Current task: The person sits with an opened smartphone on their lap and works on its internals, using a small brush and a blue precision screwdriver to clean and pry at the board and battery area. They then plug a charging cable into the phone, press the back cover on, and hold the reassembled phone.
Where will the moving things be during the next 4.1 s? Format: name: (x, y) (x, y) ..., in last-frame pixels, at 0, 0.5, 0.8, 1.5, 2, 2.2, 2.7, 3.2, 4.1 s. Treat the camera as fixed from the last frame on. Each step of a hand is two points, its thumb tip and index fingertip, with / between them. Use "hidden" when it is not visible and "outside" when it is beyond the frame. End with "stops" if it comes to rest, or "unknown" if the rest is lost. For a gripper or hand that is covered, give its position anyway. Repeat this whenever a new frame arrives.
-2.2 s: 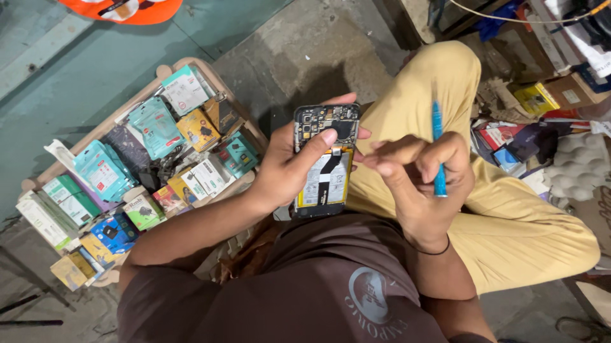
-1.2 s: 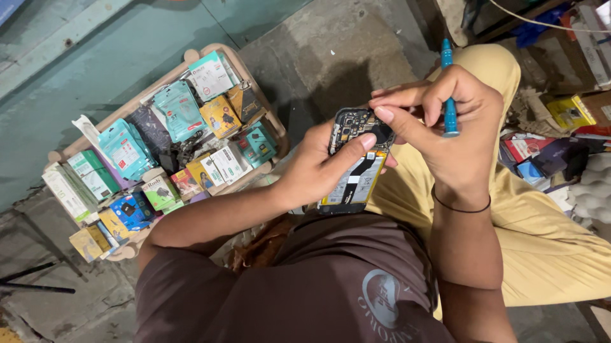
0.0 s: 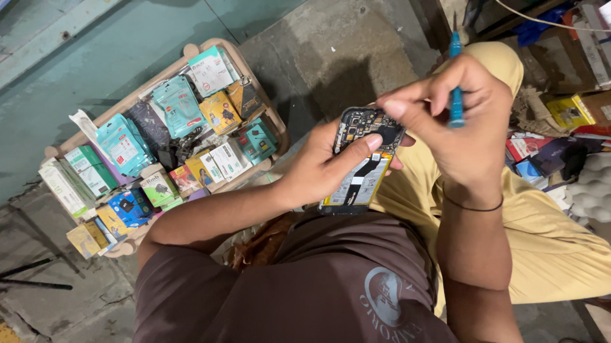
opened smartphone with exposed battery: (360, 160) (362, 141) (368, 141) (369, 140) (371, 144) (371, 148) (370, 145) (369, 145) (366, 151)
blue precision screwdriver: (455, 72) (429, 123) (445, 129) (453, 132) (455, 138) (452, 137) (450, 134) (449, 136) (436, 129)
left hand: (374, 138)/(394, 115) (360, 126)/(364, 79) (350, 119)/(356, 94) (355, 114)/(357, 97) (357, 115)/(359, 101) (358, 117)/(363, 103) (356, 115)/(360, 96) stops
right hand: (399, 99)/(440, 106) (367, 149)/(410, 152) (373, 151)/(419, 158) (373, 150)/(420, 161) (375, 154)/(421, 164) (375, 155)/(421, 166) (373, 153)/(419, 162) (370, 153)/(415, 161) (370, 153)/(415, 157)

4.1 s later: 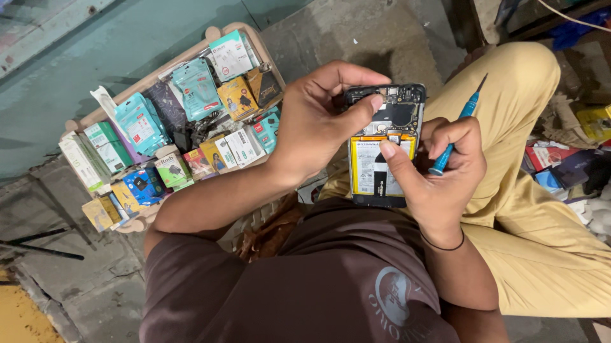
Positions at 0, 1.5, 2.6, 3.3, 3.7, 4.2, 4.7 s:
opened smartphone with exposed battery: (383, 144) (385, 139) (383, 139) (384, 140) (380, 140) (374, 139) (372, 137)
blue precision screwdriver: (459, 126) (465, 127) (463, 122) (458, 121) (531, 120) (488, 116) (496, 125)
left hand: (376, 102)/(383, 82) (376, 99)/(381, 81) (378, 99)/(384, 77) (384, 112)/(390, 101) (384, 104)/(390, 97) (374, 102)/(382, 95) (371, 101)/(380, 96)
right hand: (387, 146)/(434, 154) (386, 143)/(430, 154) (388, 143)/(433, 151) (394, 135)/(436, 141) (451, 116)/(497, 140) (442, 126)/(480, 134) (436, 149)/(485, 156)

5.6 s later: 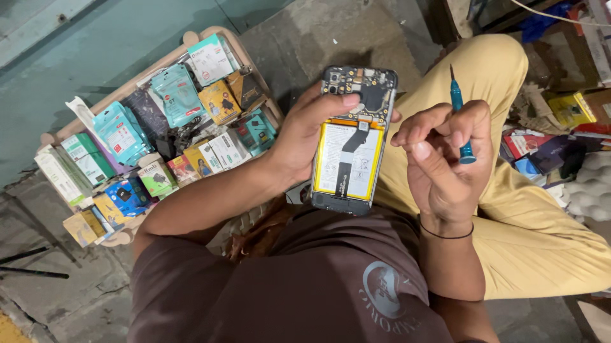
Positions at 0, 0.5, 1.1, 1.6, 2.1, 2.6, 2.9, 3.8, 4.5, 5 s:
blue precision screwdriver: (460, 115) (453, 111) (483, 112) (483, 111) (484, 108) (498, 112) (498, 116) (483, 126) stops
left hand: (351, 98)/(374, 93) (353, 90)/(381, 98) (357, 101)/(375, 87) (370, 127)/(378, 90) (371, 127)/(377, 91) (356, 100)/(378, 86) (355, 100)/(377, 91) (353, 103)/(371, 94) (354, 104)/(374, 89) (334, 80)/(372, 89)
right hand: (414, 143)/(452, 141) (401, 140)/(446, 136) (413, 141)/(461, 147) (415, 128)/(463, 140) (414, 126)/(464, 131) (409, 127)/(462, 143) (407, 126)/(460, 142) (398, 143)/(446, 161) (397, 140)/(451, 150) (421, 139)/(454, 156)

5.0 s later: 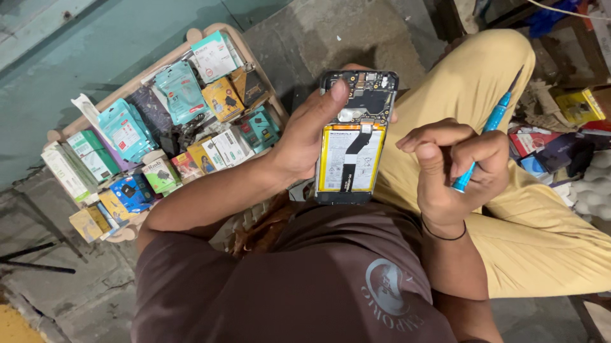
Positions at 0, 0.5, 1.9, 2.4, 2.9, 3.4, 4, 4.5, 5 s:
blue precision screwdriver: (488, 131) (492, 132) (494, 117) (504, 119) (472, 115) (481, 124) (488, 123) (491, 120) (496, 124)
left hand: (336, 80)/(376, 89) (331, 77)/(379, 85) (365, 112)/(383, 84) (369, 108)/(383, 94) (359, 109)/(377, 98) stops
right hand: (425, 141)/(458, 158) (413, 140)/(464, 152) (404, 126)/(454, 139) (409, 122)/(455, 143) (405, 127)/(452, 138) (418, 132)/(464, 153) (420, 134)/(467, 154) (418, 128)/(465, 147) (416, 138)/(466, 152)

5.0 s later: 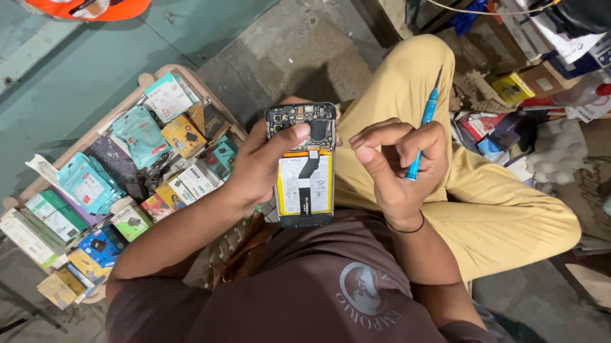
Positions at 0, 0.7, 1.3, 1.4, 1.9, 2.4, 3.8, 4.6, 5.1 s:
blue precision screwdriver: (425, 124) (420, 123) (421, 121) (418, 119) (415, 119) (424, 120) (409, 133) (366, 188) (371, 180)
left hand: (304, 125)/(322, 117) (304, 126)/(323, 116) (303, 127)/(324, 117) (304, 127)/(323, 115) (305, 129)/(323, 118) (307, 128)/(326, 118) (307, 127)/(324, 115) (311, 130)/(323, 102) (319, 148)/(336, 117)
right hand: (361, 146)/(406, 152) (370, 141)/(402, 154) (388, 129)/(404, 148) (388, 129)/(403, 145) (389, 129)/(403, 142) (369, 139)/(406, 151) (383, 165)/(401, 169) (375, 200)/(354, 178) (368, 172)/(361, 156)

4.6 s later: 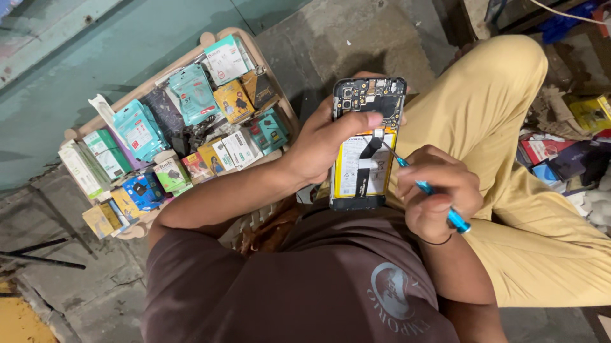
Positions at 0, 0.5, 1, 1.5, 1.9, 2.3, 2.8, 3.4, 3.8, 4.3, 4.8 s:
opened smartphone with exposed battery: (365, 143) (373, 152) (373, 156) (377, 159) (378, 160) (377, 160) (377, 161) (377, 161) (377, 161) (377, 161) (378, 167)
blue precision screwdriver: (426, 188) (436, 180) (421, 178) (426, 183) (426, 185) (425, 184) (424, 182) (429, 184) (429, 183) (430, 183) (487, 178)
left hand: (375, 116)/(394, 89) (381, 136)/(407, 106) (384, 144)/(408, 112) (386, 147)/(407, 114) (387, 148)/(410, 120) (387, 150)/(409, 121) (387, 150)/(412, 122) (390, 150)/(412, 120) (390, 151)/(411, 120) (389, 151)/(411, 121) (393, 152)/(417, 124)
right hand: (436, 203)/(412, 175) (436, 171)/(428, 153) (399, 158)/(416, 152) (400, 160)/(417, 152) (400, 163)/(418, 152) (399, 164)/(417, 154) (400, 164)/(419, 155) (405, 162)/(426, 155) (405, 164)/(424, 155) (404, 163)/(423, 153) (470, 159)/(489, 147)

